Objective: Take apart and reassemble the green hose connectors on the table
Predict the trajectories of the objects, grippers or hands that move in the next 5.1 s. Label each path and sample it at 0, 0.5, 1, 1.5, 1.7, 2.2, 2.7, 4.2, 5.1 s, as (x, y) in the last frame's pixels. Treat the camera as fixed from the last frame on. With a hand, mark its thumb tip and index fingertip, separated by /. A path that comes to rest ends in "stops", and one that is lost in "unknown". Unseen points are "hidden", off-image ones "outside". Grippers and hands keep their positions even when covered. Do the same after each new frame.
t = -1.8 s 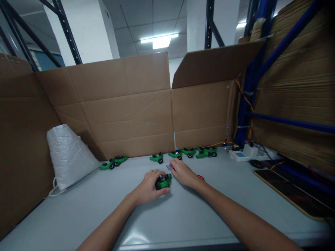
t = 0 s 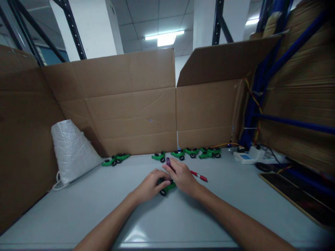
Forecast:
green and black plastic assembly: (166, 187) (167, 185) (167, 190) (167, 190) (167, 191) (167, 191) (167, 190) (166, 191) (167, 193)
purple-handled screwdriver: (169, 164) (170, 163) (169, 165) (164, 168) (163, 170) (165, 168) (165, 167) (168, 169) (170, 173)
left hand: (171, 184)/(171, 183) (168, 182)/(171, 182) (172, 187)/(171, 187) (173, 187)/(168, 189) (173, 187)/(169, 189) (173, 186)/(171, 187) (173, 186)/(171, 188) (173, 187)/(170, 189) (175, 191)/(171, 192)
right hand: (165, 166)/(169, 172) (167, 164)/(165, 154) (165, 164)/(167, 163) (161, 169)/(164, 169) (163, 167)/(159, 172) (165, 162)/(163, 169) (165, 163)/(165, 167) (169, 161)/(168, 167) (171, 161)/(172, 174)

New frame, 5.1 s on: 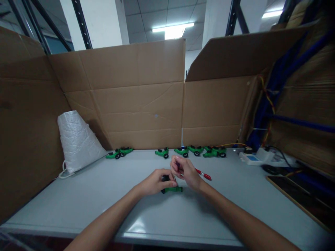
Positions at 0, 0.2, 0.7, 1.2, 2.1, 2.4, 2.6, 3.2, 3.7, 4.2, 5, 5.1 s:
purple-handled screwdriver: (174, 168) (176, 166) (171, 166) (172, 166) (174, 164) (174, 165) (174, 163) (174, 164) (174, 164) (174, 162) (173, 159) (173, 160)
left hand: (179, 185)/(174, 187) (178, 185)/(174, 186) (178, 185)/(174, 186) (177, 186)/(173, 186) (177, 183)/(173, 184) (177, 183)/(173, 185) (177, 183)/(173, 184) (178, 183)/(173, 184) (178, 183)/(173, 184) (178, 183)/(173, 184) (175, 182)/(173, 180) (173, 182)/(172, 180)
right hand: (176, 156)/(176, 169) (174, 156)/(172, 160) (172, 159)/(164, 165) (173, 157)/(170, 167) (175, 153)/(171, 164) (175, 155)/(172, 164) (177, 152)/(171, 165) (176, 154)/(170, 162) (175, 155)/(171, 163) (176, 153)/(171, 166) (172, 157)/(170, 160) (172, 157)/(170, 160)

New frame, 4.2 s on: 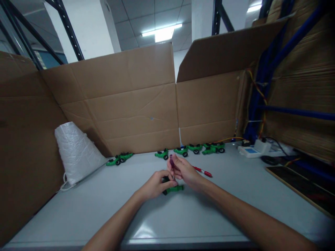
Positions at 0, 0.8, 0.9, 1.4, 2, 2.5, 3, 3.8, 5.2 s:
purple-handled screwdriver: (172, 164) (170, 161) (171, 162) (173, 159) (173, 159) (175, 157) (173, 159) (171, 160) (170, 158)
left hand: (178, 185)/(174, 186) (175, 184)/(173, 182) (174, 184)/(172, 182) (169, 183)/(171, 181) (171, 181)/(172, 181) (171, 177)/(170, 178) (172, 179)/(173, 179) (173, 180)/(172, 180) (171, 178)/(170, 179)
right hand: (173, 154)/(169, 169) (169, 159)/(168, 162) (169, 159)/(168, 162) (172, 158)/(171, 158) (172, 158)/(171, 159) (174, 156)/(173, 156) (173, 158)/(172, 158) (171, 155)/(168, 158) (169, 157)/(167, 160)

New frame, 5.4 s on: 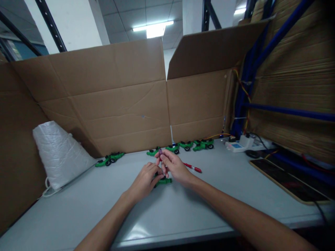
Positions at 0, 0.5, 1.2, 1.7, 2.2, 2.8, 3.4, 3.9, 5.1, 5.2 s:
purple-handled screwdriver: (161, 158) (159, 161) (158, 159) (158, 161) (160, 160) (160, 159) (159, 160) (160, 159) (160, 165) (159, 166)
left hand: (163, 177)/(162, 178) (164, 176)/(162, 177) (163, 177)/(162, 178) (164, 177)/(163, 181) (164, 177)/(162, 179) (163, 177)/(161, 178) (165, 180)/(163, 181) (164, 177)/(160, 179) (153, 165)/(154, 169) (153, 165)/(154, 170)
right hand: (161, 155)/(157, 158) (159, 159)/(159, 162) (157, 161)/(156, 165) (158, 162)/(154, 160) (156, 163)/(158, 159) (158, 159)/(160, 160) (157, 161)/(158, 166) (158, 160)/(158, 161) (154, 168)/(158, 171) (154, 169)/(157, 172)

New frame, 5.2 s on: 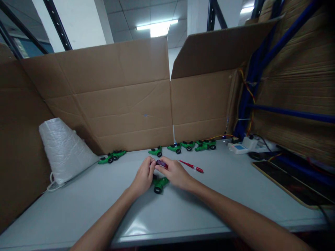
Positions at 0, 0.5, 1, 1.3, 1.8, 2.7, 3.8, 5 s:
green and black plastic assembly: (160, 183) (160, 183) (160, 183) (160, 183) (160, 183) (156, 176) (157, 175) (153, 170)
purple-handled screwdriver: (161, 164) (160, 166) (167, 159) (166, 159) (164, 162) (171, 160) (171, 153) (173, 151)
left hand: (155, 163)/(156, 168) (156, 161)/(155, 171) (155, 160)/(154, 166) (156, 161)/(156, 162) (159, 163)/(157, 160) (158, 169)/(154, 172) (161, 173)/(156, 169) (152, 163)/(149, 163)
right hand: (156, 167)/(159, 170) (157, 170)/(158, 168) (165, 162)/(164, 163) (161, 162)/(161, 163) (159, 165)/(161, 168) (170, 163)/(171, 166) (168, 153)/(169, 158) (170, 150)/(170, 148)

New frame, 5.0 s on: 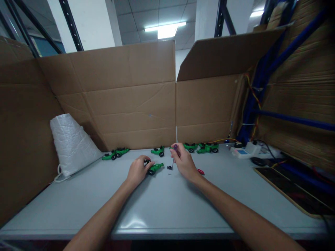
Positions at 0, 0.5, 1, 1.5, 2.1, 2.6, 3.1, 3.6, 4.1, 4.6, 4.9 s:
green and black plastic assembly: (154, 168) (163, 179) (167, 183) stops
purple-handled screwdriver: (175, 151) (180, 149) (172, 160) (168, 162) (166, 161) stops
green plastic half shell: hidden (172, 195) (165, 196) (161, 192) stops
left hand: (154, 162)/(151, 162) (173, 188)/(172, 182) (171, 187)/(167, 182) (170, 182)/(169, 180) (169, 181)/(168, 182) stops
right hand: (172, 150)/(172, 148) (178, 145)/(178, 147) (167, 159)/(168, 159) (161, 163)/(167, 164) (162, 161)/(158, 169) (162, 162)/(163, 161) (162, 162)/(162, 161) (164, 158)/(164, 161) (163, 158)/(163, 163) (166, 155)/(162, 163) (166, 155)/(163, 164)

